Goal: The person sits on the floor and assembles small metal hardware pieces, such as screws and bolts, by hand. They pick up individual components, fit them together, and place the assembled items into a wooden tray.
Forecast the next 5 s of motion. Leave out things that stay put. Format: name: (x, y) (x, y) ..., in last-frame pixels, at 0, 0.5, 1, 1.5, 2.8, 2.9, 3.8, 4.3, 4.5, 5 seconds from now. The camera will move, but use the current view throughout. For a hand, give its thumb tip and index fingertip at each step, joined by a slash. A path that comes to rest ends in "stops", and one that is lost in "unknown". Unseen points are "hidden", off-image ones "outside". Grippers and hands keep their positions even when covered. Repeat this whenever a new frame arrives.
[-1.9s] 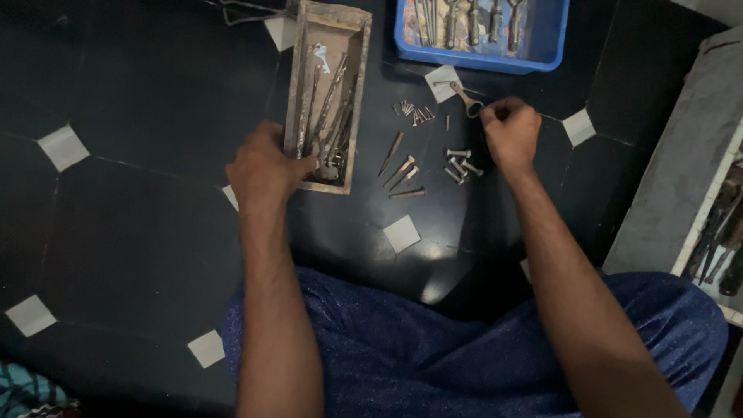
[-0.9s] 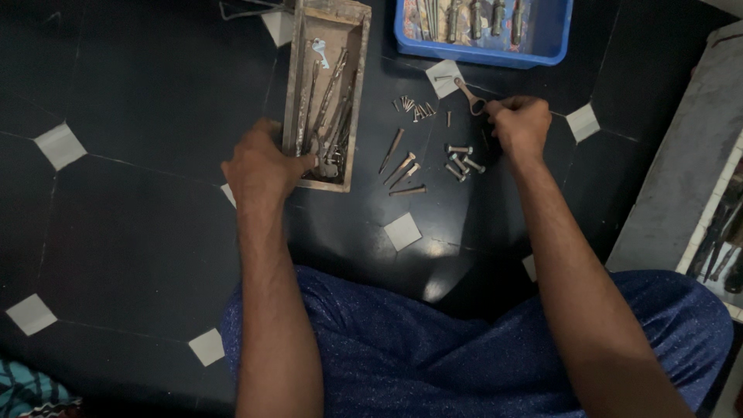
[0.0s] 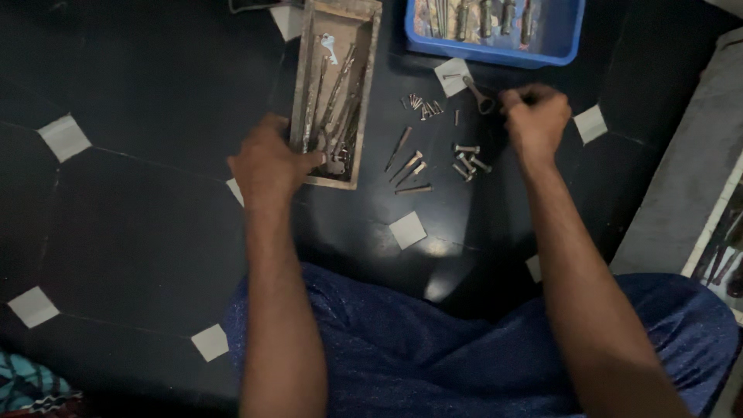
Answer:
right hand: (512, 95)/(512, 99) (582, 71)/(570, 75) (532, 108)/(535, 109) (519, 110)/(522, 109) (327, 119)/(330, 60) (327, 125)/(331, 62) (327, 128)/(329, 67) (324, 134)/(330, 63) (325, 135)/(330, 56) (329, 127)/(326, 53)

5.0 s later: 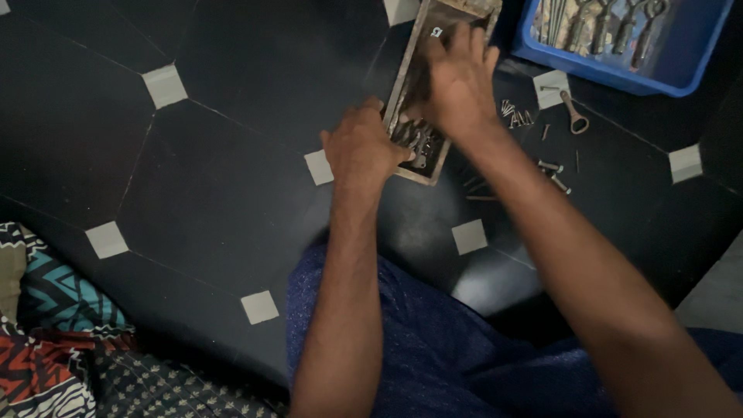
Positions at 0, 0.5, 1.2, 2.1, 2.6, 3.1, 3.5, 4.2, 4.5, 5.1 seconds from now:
long thin metal rod: hidden (423, 89) (503, 72) (608, 245) (609, 240) (621, 203) (610, 205) (608, 219) (601, 237) (545, 226)
long rusty screw: (482, 199) (482, 199) (482, 199) (482, 199) (495, 198) (508, 197) (502, 190) (520, 199) (531, 219) (505, 189)
left hand: (411, 158)/(382, 113) (410, 158)/(379, 109) (406, 154)/(376, 105) (523, 168)/(508, 141) (583, 281)/(558, 281) (531, 219)/(520, 220) (541, 205)/(533, 207) (564, 229)/(559, 214) (570, 248)/(568, 240) (542, 216)/(539, 212)
right hand: (411, 119)/(427, 44) (431, 68)/(427, 55) (513, 62)/(523, 52) (652, 250)/(672, 243) (650, 238)/(668, 222) (665, 205)/(678, 193) (655, 210)/(672, 199) (652, 219)/(673, 210) (624, 223)/(644, 214) (542, 235)/(547, 218)

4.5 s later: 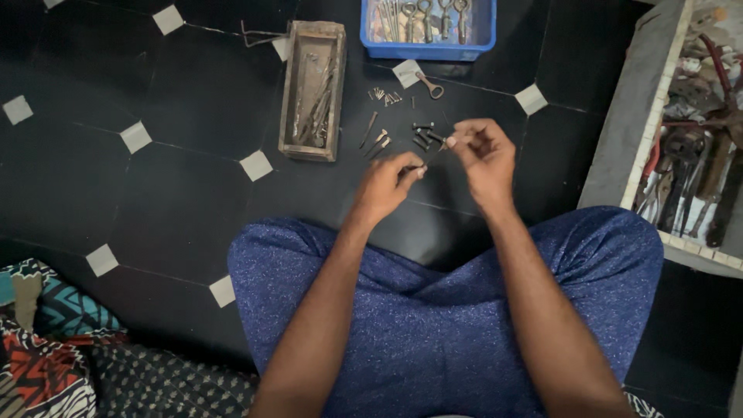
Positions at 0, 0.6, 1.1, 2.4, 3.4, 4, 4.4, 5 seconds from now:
long thin metal rod: (438, 153) (418, 169) (399, 146) (387, 140) (395, 139) (463, 110) stops
long rusty screw: (412, 168) (398, 158) (389, 151) (378, 146) (387, 148) (396, 157) (399, 162) (399, 163)
left hand: (423, 169)/(422, 165) (411, 159)/(411, 158) (401, 149)/(406, 148) (388, 141)/(393, 139) (396, 147)/(401, 144) (410, 154)/(407, 157) (412, 158)/(408, 157) (413, 160)/(409, 158)
right hand: (451, 140)/(459, 128) (422, 177)/(426, 166) (400, 186)/(403, 193) (402, 195)/(403, 188) (407, 183)/(406, 179) (461, 145)/(464, 142) (462, 145)/(466, 142) (462, 151)/(466, 146)

